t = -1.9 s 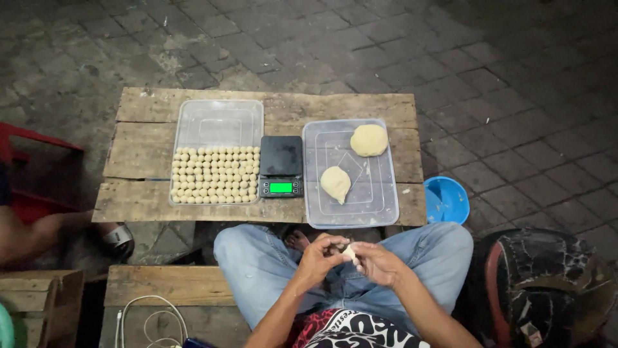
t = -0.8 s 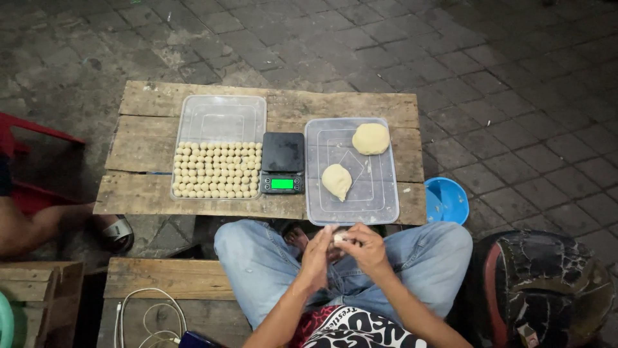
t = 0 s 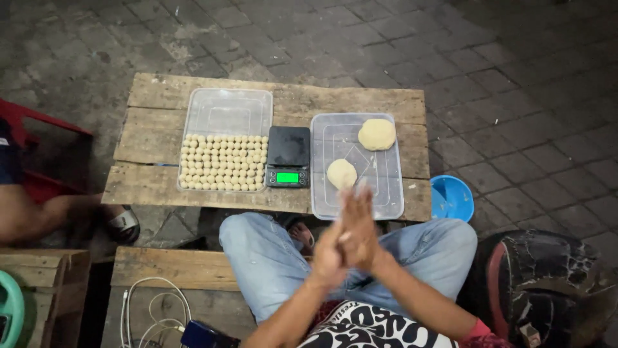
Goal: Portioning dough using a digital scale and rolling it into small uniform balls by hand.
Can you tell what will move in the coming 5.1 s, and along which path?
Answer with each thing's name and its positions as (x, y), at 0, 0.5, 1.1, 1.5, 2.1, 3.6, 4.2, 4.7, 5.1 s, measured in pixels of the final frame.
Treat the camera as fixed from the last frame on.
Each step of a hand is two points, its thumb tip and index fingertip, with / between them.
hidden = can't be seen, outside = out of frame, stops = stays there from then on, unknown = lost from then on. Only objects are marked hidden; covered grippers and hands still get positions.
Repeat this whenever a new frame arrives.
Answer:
small dough ball: hidden hidden hidden hidden (281, 198) (270, 127) stops
left hand: (338, 218)/(348, 218) (361, 241)/(352, 221) (321, 223)/(331, 199) (331, 222)/(327, 197) (299, 198)/(297, 191) (316, 181)/(299, 166) (308, 164)/(282, 149) (334, 197)/(321, 173) (351, 220)/(340, 193)
right hand: (338, 242)/(333, 194) (326, 247)/(316, 203) (316, 262)/(310, 222) (324, 240)/(321, 197) (350, 212)/(361, 187) (370, 208)/(379, 194) (406, 217)/(411, 202) (367, 204)/(383, 195) (351, 191)/(360, 189)

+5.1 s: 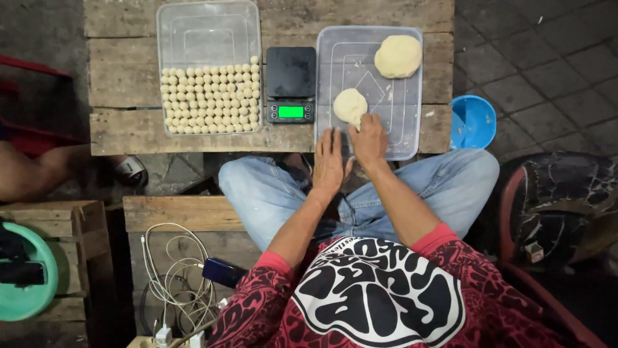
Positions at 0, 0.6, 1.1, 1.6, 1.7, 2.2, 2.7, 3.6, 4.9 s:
small dough ball: hidden hidden (349, 165) (364, 138) (358, 142) (306, 98) (283, 74) (276, 73) (276, 73)
medium dough lump: (350, 105) (347, 107) (346, 111) (345, 109) (345, 109) (345, 109) (345, 109) (345, 109) (325, 74)
translucent bluish plastic lid: (369, 93) (367, 94) (365, 97) (365, 92) (365, 92) (365, 92) (365, 92) (359, 93) (356, 87)
left hand: (353, 159)/(340, 130) (361, 155)/(355, 123) (350, 151)/(349, 124) (357, 156)/(340, 129) (363, 154)/(350, 132) (308, 103)/(306, 101) (299, 101)/(286, 82) (349, 168)/(347, 162) (354, 159)/(350, 156)
right hand: (352, 127)/(363, 123) (355, 135)/(357, 132) (352, 164)/(354, 162) (373, 140)/(369, 138) (378, 138)/(362, 139) (382, 134)/(382, 135) (395, 140)/(405, 124) (370, 74)/(384, 45) (319, 45)/(323, 38)

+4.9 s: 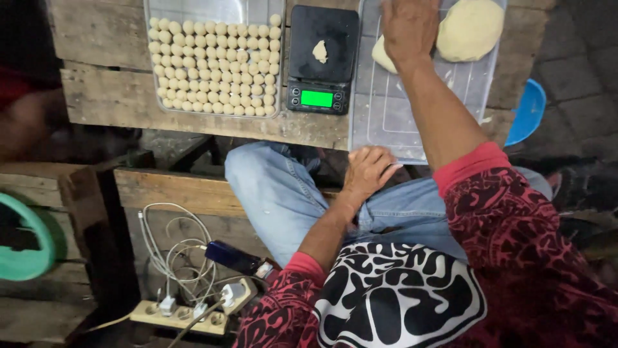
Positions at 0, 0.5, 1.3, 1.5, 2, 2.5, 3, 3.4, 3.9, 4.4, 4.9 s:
medium dough lump: (388, 54) (394, 94) (409, 64) (412, 82) (443, 128) (417, 107) (400, 81) (392, 111) (381, 108) (377, 91) (398, 83)
translucent bluish plastic lid: (425, 77) (435, 84) (460, 95) (458, 88) (443, 98) (436, 96) (437, 94) (432, 95) (419, 83) (416, 81) (431, 81)
left hand: (398, 165)/(392, 160) (404, 172)/(392, 170) (417, 179)/(399, 176) (413, 170)/(401, 166) (405, 174)/(388, 171) (403, 174)/(387, 172) (403, 172)/(392, 168) (401, 171)/(387, 167) (391, 162)/(378, 156) (388, 157)/(381, 147) (394, 157)/(382, 152)
right hand: (384, 3)/outside (378, 91)/(381, 70) (392, 43)/(397, 25) (393, 73)/(402, 54) (432, 118)/(439, 105) (395, 98)/(403, 80) (389, 27)/outside (375, 111)/(390, 79) (367, 109)/(379, 72) (360, 87)/(388, 47) (379, 93)/(399, 56)

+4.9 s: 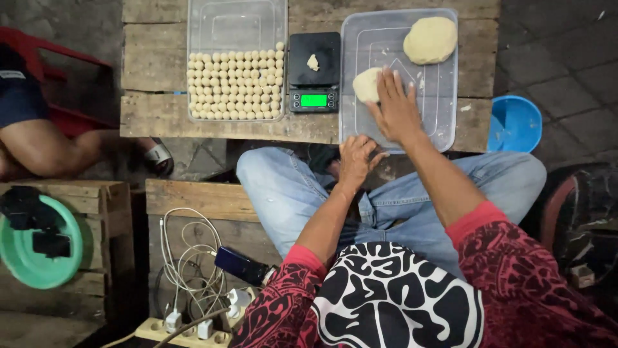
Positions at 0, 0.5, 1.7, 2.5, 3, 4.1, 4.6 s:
small dough ball: (313, 63) (313, 63) (350, 154) hidden hidden hidden hidden
left hand: (387, 156)/(376, 154) (344, 104)/(337, 96) (341, 159)/(338, 147) (360, 162)/(372, 156) (356, 167)/(367, 163) (360, 168)/(372, 161) (364, 150)/(370, 146)
right hand: (366, 105)/(378, 78) (390, 136)/(391, 130) (355, 164)/(354, 155) (364, 163)/(359, 129) (342, 179)/(336, 125) (347, 177)/(344, 131) (355, 159)/(359, 110)

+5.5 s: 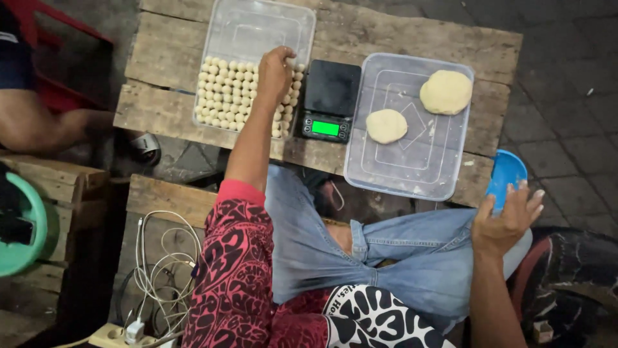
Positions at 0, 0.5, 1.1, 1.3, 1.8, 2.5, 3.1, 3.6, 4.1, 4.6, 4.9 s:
small dough piece: hidden hidden hidden hidden hidden hidden hidden hidden (390, 192) (386, 181) (376, 171)
left hand: (287, 68)/(292, 57) (283, 67)/(294, 44) (384, 197)/(382, 169) (384, 197)/(381, 170) (384, 196)/(381, 169) (383, 197)/(380, 170) (383, 198)/(380, 171) (381, 197)/(379, 171) (379, 198)/(378, 171) (395, 193)/(386, 177) (377, 171)/(375, 167)
right hand: (491, 200)/(506, 186) (497, 198)/(510, 183) (401, 146)/(410, 130) (396, 144)/(405, 126) (396, 151)/(399, 146) (392, 152)/(403, 147) (395, 165)/(395, 159) (387, 169)/(395, 163) (391, 200)/(395, 192) (406, 185)/(397, 185) (409, 191)/(407, 188)

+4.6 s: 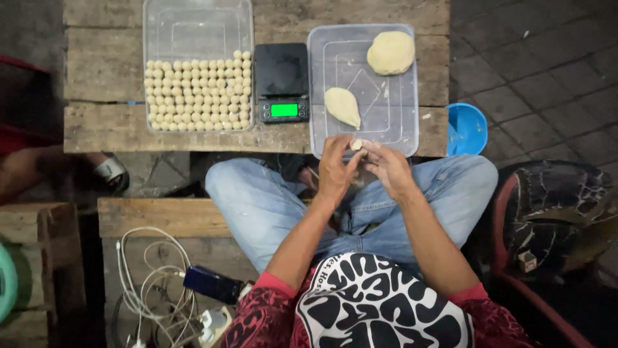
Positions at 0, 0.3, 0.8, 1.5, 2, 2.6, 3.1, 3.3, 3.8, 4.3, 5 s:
small dough piece: (356, 144) (345, 136) (302, 66) (287, 72) stops
medium dough lump: (342, 106) (342, 106) (342, 106) (348, 99) hidden hidden (347, 98) (351, 96) (356, 104) (361, 112) (347, 96)
left hand: (366, 152)/(354, 139) (345, 136)/(343, 132) (300, 69)/(297, 58) (355, 159)/(350, 157) (353, 159)/(349, 158) (348, 155)/(343, 158) (350, 158)/(346, 157) (351, 158)/(343, 158) (345, 152)/(344, 148) (348, 156)/(344, 154) (347, 155)/(342, 153)
right hand: (375, 143)/(368, 145) (379, 148)/(377, 146) (386, 150)/(386, 147) (350, 115)/(353, 88) (317, 96)/(321, 74) (314, 62)/(323, 39) (332, 113)/(335, 90) (330, 119)/(334, 93) (326, 46)/(332, 27) (349, 109)/(362, 94) (339, 78)/(359, 56)

